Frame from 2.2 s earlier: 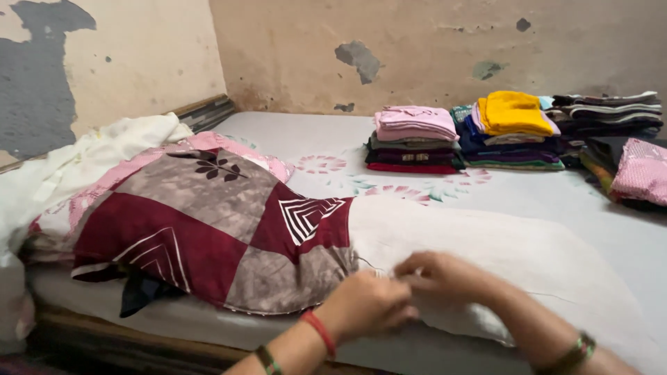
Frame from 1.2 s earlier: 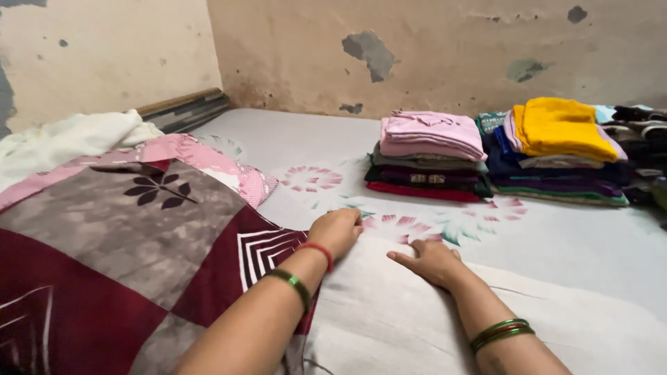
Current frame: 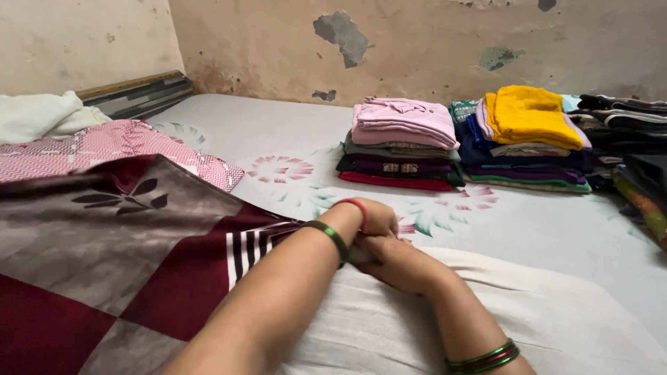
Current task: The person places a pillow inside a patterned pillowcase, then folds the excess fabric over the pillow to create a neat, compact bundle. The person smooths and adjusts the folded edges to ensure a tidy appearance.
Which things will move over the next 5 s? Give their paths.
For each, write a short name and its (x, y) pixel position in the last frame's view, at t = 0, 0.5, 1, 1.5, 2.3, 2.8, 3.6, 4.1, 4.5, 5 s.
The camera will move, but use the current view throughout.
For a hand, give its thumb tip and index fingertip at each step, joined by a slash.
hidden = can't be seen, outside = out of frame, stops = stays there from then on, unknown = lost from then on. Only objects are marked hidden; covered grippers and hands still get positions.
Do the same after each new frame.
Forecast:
white pillow: (500, 323) (502, 331) (510, 353) outside (485, 345) outside outside outside outside outside
maroon and grey patterned pillowcase: (135, 276) (137, 294) (117, 290) (41, 336) (78, 315) (67, 333) (74, 339) (112, 317) (102, 297) (133, 296)
left hand: (391, 244)/(390, 242) (432, 253)/(415, 252) (398, 365)/(397, 351) outside outside outside outside outside (270, 324)/(273, 322) (185, 291)/(216, 298)
right hand: (359, 269)/(355, 256) (366, 249)/(363, 244) (380, 255)/(388, 253) (479, 309)/(497, 300) (623, 297)/(665, 263) outside outside outside outside (398, 290)/(409, 263)

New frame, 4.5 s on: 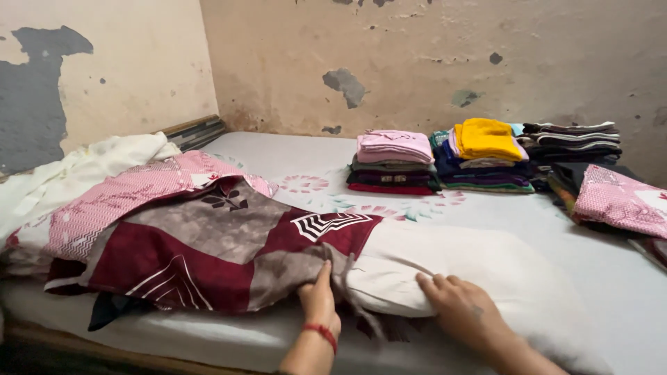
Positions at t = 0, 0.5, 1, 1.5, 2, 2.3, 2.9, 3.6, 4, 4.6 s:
white pillow: (474, 266) (413, 308) (400, 281) (446, 284) (410, 305) (393, 304) (390, 292) (386, 293) (384, 288) (375, 285)
maroon and grey patterned pillowcase: (224, 248) (237, 250) (313, 227) (394, 208) (392, 216) (387, 216) (386, 217) (391, 216) stops
left hand: (322, 264)/(321, 269) (270, 246)/(282, 257) (329, 210)/(325, 206) (367, 229)/(350, 231) (361, 251)/(350, 228) (461, 282)/(452, 256) (480, 296)/(468, 257) (474, 288)/(476, 263) (466, 272)/(463, 260) (443, 278)/(446, 271)
right hand: (440, 305)/(421, 276) (399, 236)/(405, 225) (433, 231)/(440, 219) (511, 262)/(523, 279) (484, 280)/(497, 279) (488, 268)/(494, 258) (483, 265)/(486, 266) (480, 264)/(489, 258) (481, 251)/(486, 253) (464, 279)/(463, 275)

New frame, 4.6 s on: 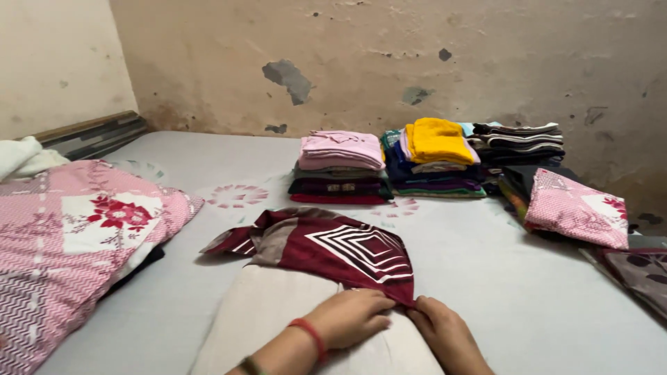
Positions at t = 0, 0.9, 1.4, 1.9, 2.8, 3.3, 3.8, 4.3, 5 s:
white pillow: (307, 333) (362, 349) (367, 342) (370, 345) (353, 372) outside (355, 373) (352, 368) (342, 355)
maroon and grey patterned pillowcase: (328, 248) (347, 247) (341, 243) (328, 248) (319, 269) (315, 262) (322, 266) (332, 271) (343, 279)
left hand: (387, 320)/(391, 308) (261, 279)/(275, 276) (271, 276)/(276, 269) (252, 286)/(254, 285) (240, 341)/(237, 343) (365, 330)/(354, 295) (344, 322)/(336, 291) (335, 300)/(332, 302) (271, 236)/(265, 243)
right hand: (411, 313)/(411, 307) (219, 341)/(215, 340) (231, 315)/(243, 308) (267, 306)/(271, 303) (345, 307)/(354, 294) (404, 292)/(407, 272) (434, 313)/(435, 311) (445, 351)/(440, 338) (427, 260)/(430, 255)

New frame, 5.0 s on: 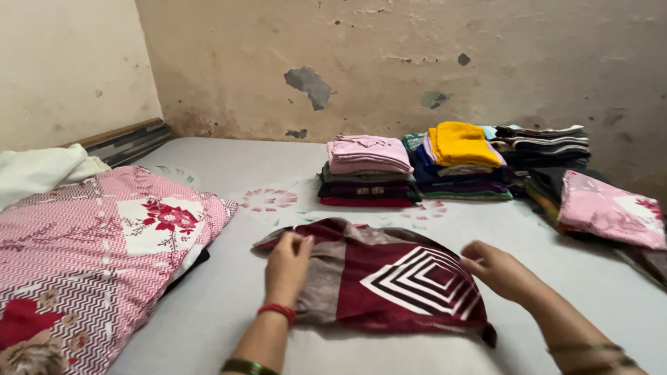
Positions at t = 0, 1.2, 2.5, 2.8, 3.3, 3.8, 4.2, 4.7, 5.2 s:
white pillow: (386, 352) hidden hidden hidden (434, 349) (443, 344) (464, 347) hidden hidden
maroon and grey patterned pillowcase: (380, 279) (379, 272) (369, 270) (372, 269) (373, 273) (374, 270) (378, 269) (384, 263) (373, 272)
left hand: (312, 238)/(305, 245) (306, 254)/(301, 256) (452, 283)/(439, 263) (451, 281)/(444, 272) (457, 287)/(447, 283) (454, 276)/(449, 254) (449, 275)/(442, 268) (435, 302)/(425, 302) (444, 269)/(442, 251)
right hand: (461, 261)/(462, 256) (461, 248)/(464, 255) (456, 282)/(456, 294) (462, 305)/(465, 322) (461, 278)/(455, 287) (454, 279)/(444, 278) (458, 295)/(437, 289) (461, 283)/(448, 276) (454, 284)/(450, 285)

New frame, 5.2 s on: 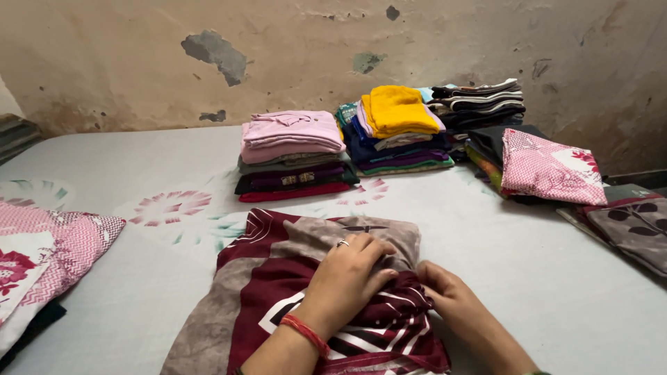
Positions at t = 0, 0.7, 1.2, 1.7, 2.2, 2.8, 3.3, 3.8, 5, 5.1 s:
maroon and grey patterned pillowcase: (307, 290) (319, 281) (311, 292) (318, 287) (312, 291) (314, 290) (311, 294) (323, 298) (356, 309) (357, 309)
left hand: (395, 278)/(391, 254) (364, 323)/(365, 316) (388, 282)/(386, 277) (384, 300)/(381, 293) (382, 292)/(386, 268) (374, 289)/(370, 280) (374, 295)/(368, 278) (228, 302)/(228, 295) (253, 316)/(267, 301) (261, 318)/(265, 302)
right hand: (411, 285)/(407, 286) (416, 326)/(412, 331) (416, 273)/(413, 273) (419, 303)/(412, 302) (426, 275)/(419, 275) (421, 295)/(417, 302) (391, 281)/(388, 271) (397, 274)/(395, 252) (263, 310)/(264, 303) (271, 304)/(271, 291)

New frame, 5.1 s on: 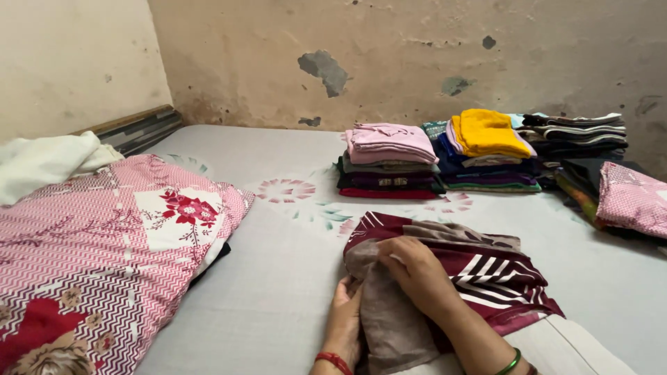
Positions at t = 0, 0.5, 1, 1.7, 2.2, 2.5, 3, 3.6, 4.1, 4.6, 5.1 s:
white pillow: (547, 349) (551, 346) (556, 341) (554, 337) (550, 328) (559, 338) outside outside outside outside outside
left hand: (364, 278)/(361, 270) (350, 279)/(353, 284) (362, 265)/(377, 261) (365, 277)/(366, 274) (367, 269)/(358, 255) (367, 278)/(361, 273) (362, 278)/(350, 287) (352, 301)/(351, 312) (378, 358)/(372, 368) (390, 359)/(372, 345) (393, 346)/(382, 327)
right hand: (383, 263)/(383, 254) (392, 261)/(394, 256) (402, 248)/(402, 237) (405, 249)/(402, 234) (388, 258)/(386, 250) (390, 285)/(389, 276) outside/(367, 354) (402, 369)/(385, 325) (398, 363)/(390, 337) (416, 321)/(411, 313) outside/(424, 332)

